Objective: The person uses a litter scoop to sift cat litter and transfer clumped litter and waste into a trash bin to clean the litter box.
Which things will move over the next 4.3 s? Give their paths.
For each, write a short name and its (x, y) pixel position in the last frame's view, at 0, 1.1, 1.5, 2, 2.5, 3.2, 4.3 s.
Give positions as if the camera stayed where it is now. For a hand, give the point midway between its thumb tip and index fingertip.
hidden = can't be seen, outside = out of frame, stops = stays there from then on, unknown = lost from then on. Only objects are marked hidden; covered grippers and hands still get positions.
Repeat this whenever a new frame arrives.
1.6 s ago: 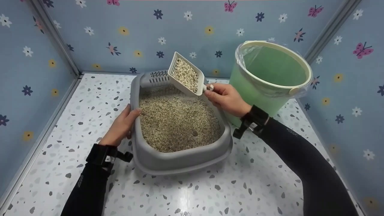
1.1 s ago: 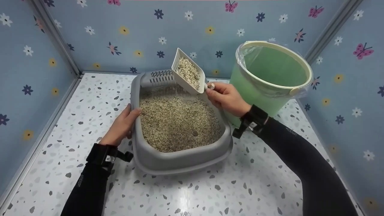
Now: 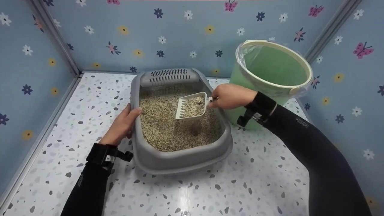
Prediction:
white slotted litter scoop: (194, 106) (187, 95) (190, 85) (191, 79) (188, 98) (196, 109) (202, 83)
right hand: (209, 103) (204, 101) (203, 97) (203, 93) (204, 102) (210, 107) (226, 86)

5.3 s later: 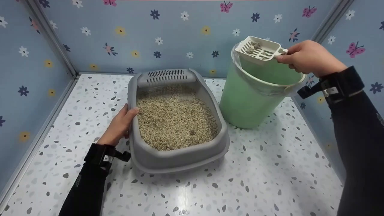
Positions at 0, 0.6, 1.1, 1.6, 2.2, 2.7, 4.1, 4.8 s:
white slotted litter scoop: (261, 51) (266, 56) (268, 50) (268, 46) (209, 73) (184, 103) (185, 113) (185, 113)
left hand: (132, 102) (132, 102) (130, 101) (134, 105) (132, 103) (133, 104) (134, 107) (139, 121)
right hand: (276, 62) (279, 64) (288, 56) (280, 55) (222, 83) (196, 106) (209, 96) (211, 109)

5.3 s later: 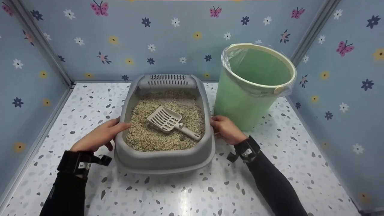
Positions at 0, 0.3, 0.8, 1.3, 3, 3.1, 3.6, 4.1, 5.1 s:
gray plastic litter box: (166, 124) (163, 123) (163, 122) (161, 120) (156, 115) (156, 115) (158, 112) (157, 108) (159, 108)
left hand: (124, 118) (118, 124) (118, 128) (107, 120) (100, 110) (100, 115) (99, 117) (99, 121) (128, 122)
right hand: (203, 119) (203, 115) (203, 115) (205, 112) (210, 121) (213, 116) (213, 124) (211, 115) (211, 115)

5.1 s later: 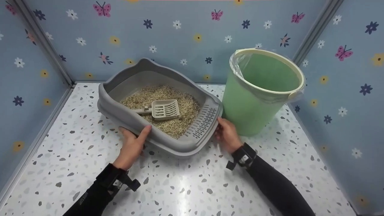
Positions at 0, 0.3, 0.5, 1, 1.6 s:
gray plastic litter box: (159, 109) (160, 109) (162, 109) (162, 110) (168, 109)
left hand: (128, 123) (121, 114) (120, 112) (127, 120) (126, 108)
right hand: (211, 117) (205, 131) (203, 133) (213, 120) (208, 136)

